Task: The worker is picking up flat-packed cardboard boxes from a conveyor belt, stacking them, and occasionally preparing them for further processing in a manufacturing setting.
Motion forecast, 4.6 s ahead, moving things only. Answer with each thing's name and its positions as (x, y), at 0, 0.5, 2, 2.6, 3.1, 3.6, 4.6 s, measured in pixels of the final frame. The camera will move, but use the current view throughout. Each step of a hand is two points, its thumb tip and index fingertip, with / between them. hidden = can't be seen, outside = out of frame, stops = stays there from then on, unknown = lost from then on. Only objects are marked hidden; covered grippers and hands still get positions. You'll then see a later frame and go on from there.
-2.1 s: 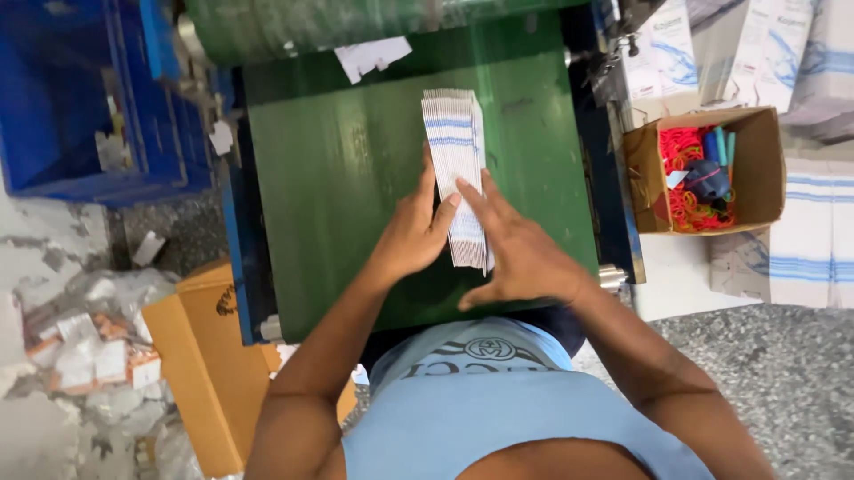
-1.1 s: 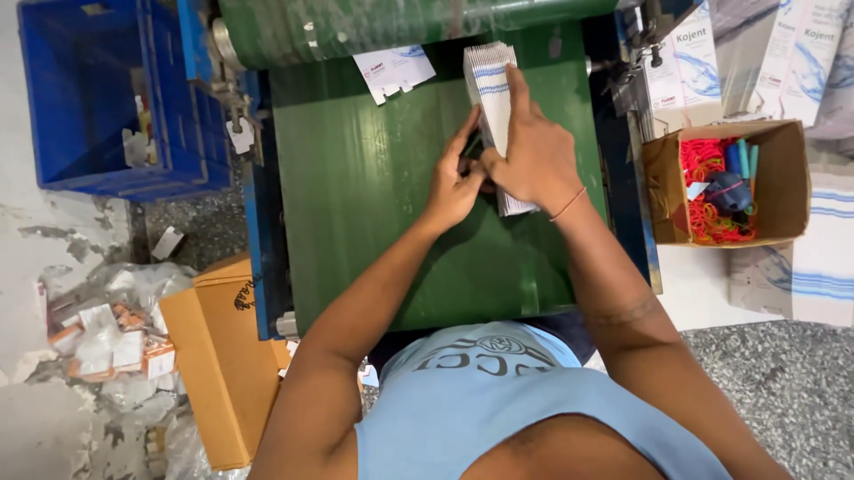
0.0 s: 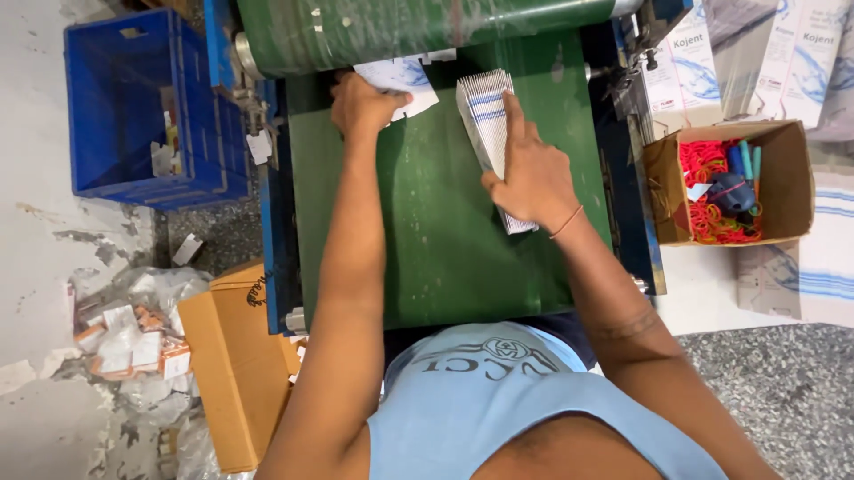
stack of flat white cartons with blue stripes: (495, 149) (495, 153) (483, 176) (521, 183) (487, 169) (495, 180) (491, 182)
flat white Kojent cartons: (398, 85) (401, 178) (390, 274) (373, 280) (413, 289) (453, 297) (437, 270)
flat white Kojent cartons: (438, 56) (438, 56) (438, 56) (415, 174) (459, 181) hidden hidden
left hand: (409, 103)/(377, 82) (399, 230)/(386, 198) (368, 297)/(373, 284) (396, 245)/(346, 174) (481, 285)/(497, 205) (474, 273)/(452, 224) (467, 292)/(447, 216)
right hand: (491, 180)/(517, 90) (492, 187)/(522, 96) (491, 204)/(491, 125) (526, 210)/(544, 132) (464, 190)/(522, 115) (484, 201)/(523, 120) (488, 199)/(525, 123)

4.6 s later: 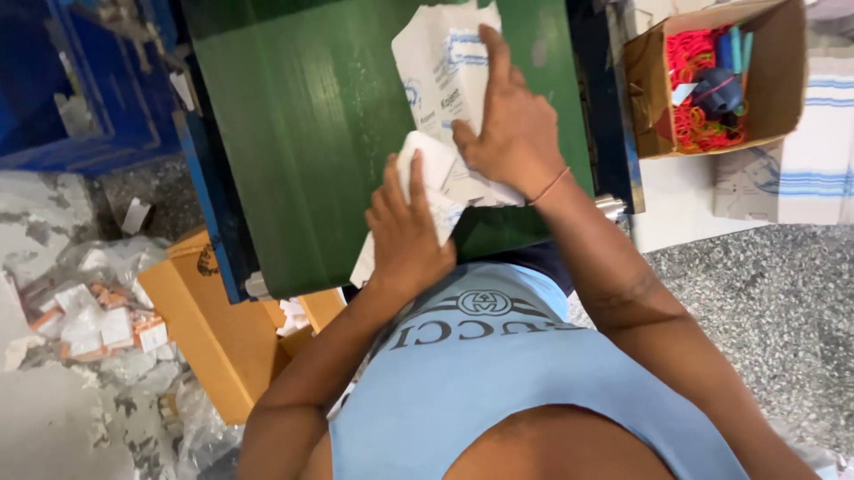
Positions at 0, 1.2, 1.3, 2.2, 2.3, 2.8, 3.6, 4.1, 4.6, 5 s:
stack of flat white cartons with blue stripes: (460, 104) (453, 98) (456, 96) (460, 95) (462, 97) (431, 63) (415, 53) (424, 62) (465, 27) (481, 98)
flat white Kojent cartons: (407, 213) (394, 193) (396, 194) (386, 142) (434, 131) hidden hidden hidden hidden hidden
single flat white Kojent carton: hidden hidden hidden (578, 0) (578, 0) (578, 0) outside (455, 115) hidden hidden
left hand: (442, 235)/(411, 151) (434, 206)/(422, 206) (430, 220)/(405, 139) (370, 131)/(352, 76) (426, 95)/(388, 58) (421, 75)/(394, 9) (430, 68)/outside (456, 89)/outside (447, 40)/(469, 7) outside
right hand: (459, 125)/(497, 22) (452, 111)/(483, 11) (454, 110)/(489, 9) (456, 108)/(485, 5) (450, 116)/(477, 16) (433, 186)/(436, 65) (532, 20)/outside (441, 203)/(455, 79) (456, 49)/outside (478, 125)/(534, 25)

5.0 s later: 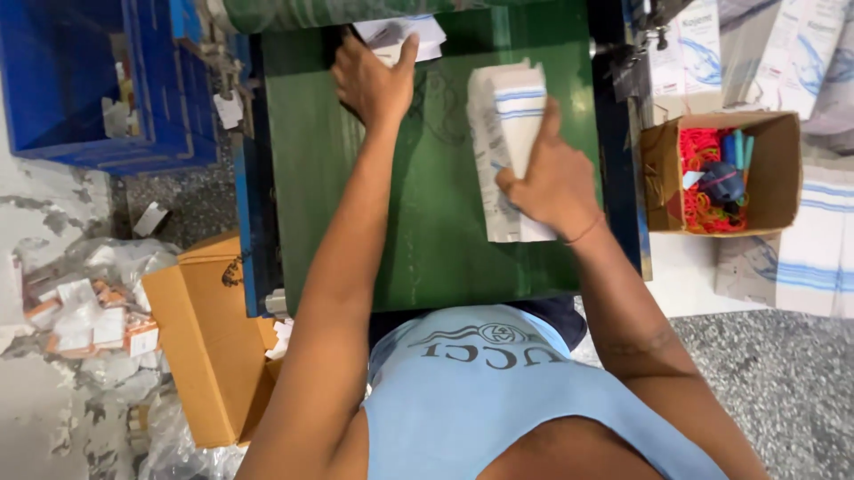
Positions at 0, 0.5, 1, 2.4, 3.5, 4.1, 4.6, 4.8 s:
stack of flat white cartons with blue stripes: (511, 152) (490, 135) (489, 133) (486, 98) (482, 111) (483, 117) (491, 117) (494, 120)
small bunch of flat white cartons: (403, 37) (406, 43) (462, 123) hidden hidden hidden hidden hidden
small bunch of flat white cartons: hidden hidden hidden (382, 6) (382, 6) (382, 6) (399, 34) (417, 107)
left hand: (413, 36)/(360, 25) (430, 51)/(362, 27) (461, 216)/(438, 118) (512, 199)/(456, 93) (511, 210)/(453, 107) (437, 118)/(420, 82) (415, 46)/(357, 19) (406, 166)/(358, 119)
right hand: (506, 175)/(563, 97) (480, 156)/(532, 76) (467, 154)/(529, 69) (479, 136)/(537, 40) (479, 149)/(535, 55) (477, 151)/(535, 61) (485, 152)/(546, 64) (486, 156)/(547, 70)

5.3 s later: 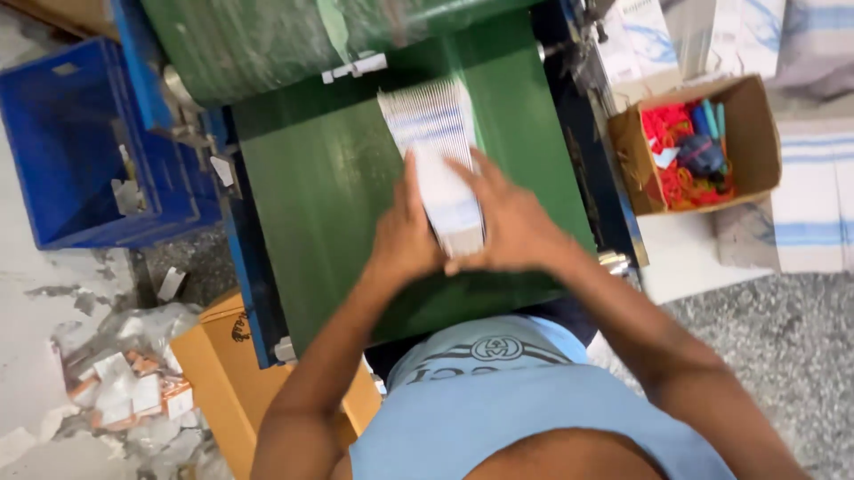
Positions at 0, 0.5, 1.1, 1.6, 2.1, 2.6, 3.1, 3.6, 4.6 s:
stack of flat white cartons with blue stripes: (439, 167) (457, 122) (451, 134) (450, 140) (452, 147) (454, 147) (448, 129) (466, 123) (451, 128)
small bunch of flat white cartons: (355, 67) (355, 67) (355, 67) (355, 67) (355, 67) (365, 92) (402, 148) hidden hidden
left hand: (470, 246)/(401, 160) (496, 219)/(439, 125) (492, 225)/(425, 137) (490, 228)/(422, 142) (493, 240)/(424, 152) (390, 96)/(330, 78) (423, 215)/(375, 155) (474, 219)/(434, 118) (490, 219)/(428, 137)
right hand: (450, 272)/(453, 157) (447, 158)/(492, 63) (445, 168)/(488, 77) (447, 174)/(485, 82) (449, 184)/(470, 96) (449, 175)/(462, 94) (433, 156)/(454, 73) (473, 214)/(465, 111) (448, 167)/(468, 72)

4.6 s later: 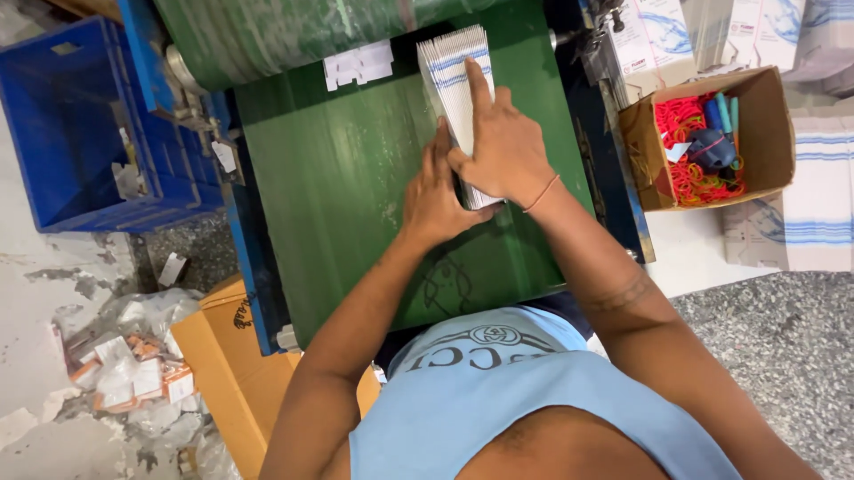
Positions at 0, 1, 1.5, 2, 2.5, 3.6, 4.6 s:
stack of flat white cartons with blue stripes: (460, 115) (458, 132) (461, 147) (464, 161) (471, 167) (458, 151) (451, 111)
small bunch of flat white cartons: (358, 64) (358, 64) (358, 64) (358, 64) (358, 64) (358, 64) (368, 92)
left hand: (498, 208)/(437, 124) (493, 224)/(432, 140) (496, 239)/(437, 156) (500, 250)/(444, 168) (502, 259)/(447, 172) (500, 241)/(438, 159) (401, 125)/(330, 85)
right hand: (457, 155)/(479, 56) (455, 173)/(475, 75) (457, 189)/(478, 93) (458, 202)/(482, 105) (463, 210)/(487, 115) (455, 188)/(476, 96) (447, 145)/(464, 43)

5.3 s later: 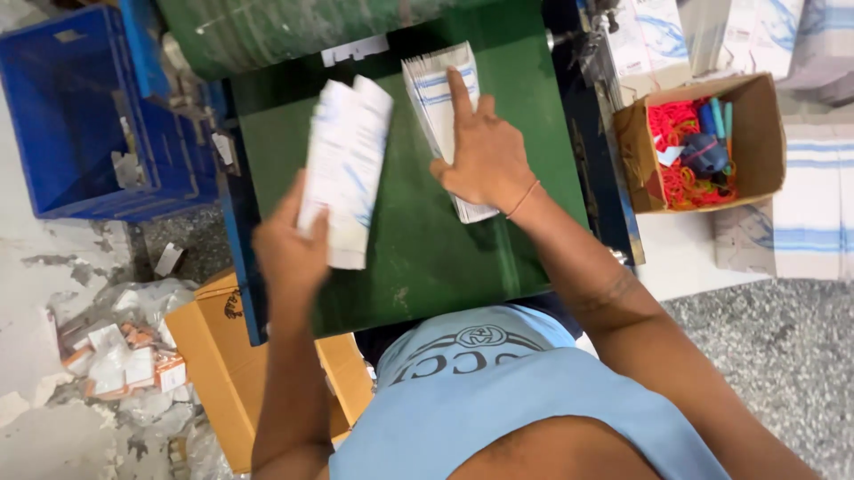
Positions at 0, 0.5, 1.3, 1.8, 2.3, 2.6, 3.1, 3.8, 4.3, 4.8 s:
stack of flat white cartons with blue stripes: (448, 131) (433, 118) (446, 111) (444, 117) (444, 124) (447, 132) (448, 144) (450, 157) (454, 168) (447, 110)
left hand: (324, 206)/(301, 168) (447, 226)/(411, 114) (484, 206)/(440, 119) (482, 213)/(411, 116) (484, 220)/(413, 125) (484, 227)/(413, 131) (486, 238)/(415, 144) (488, 252)/(417, 157) (493, 263)/(426, 167) (396, 180)/(376, 158)
right hand: (440, 163)/(458, 64) (457, 230)/(448, 122) (434, 145)/(487, 35) (439, 151)/(487, 48) (440, 159)/(488, 58) (442, 168)/(488, 67) (445, 180)/(489, 80) (447, 194)/(491, 95) (452, 203)/(494, 107) (437, 137)/(482, 38)

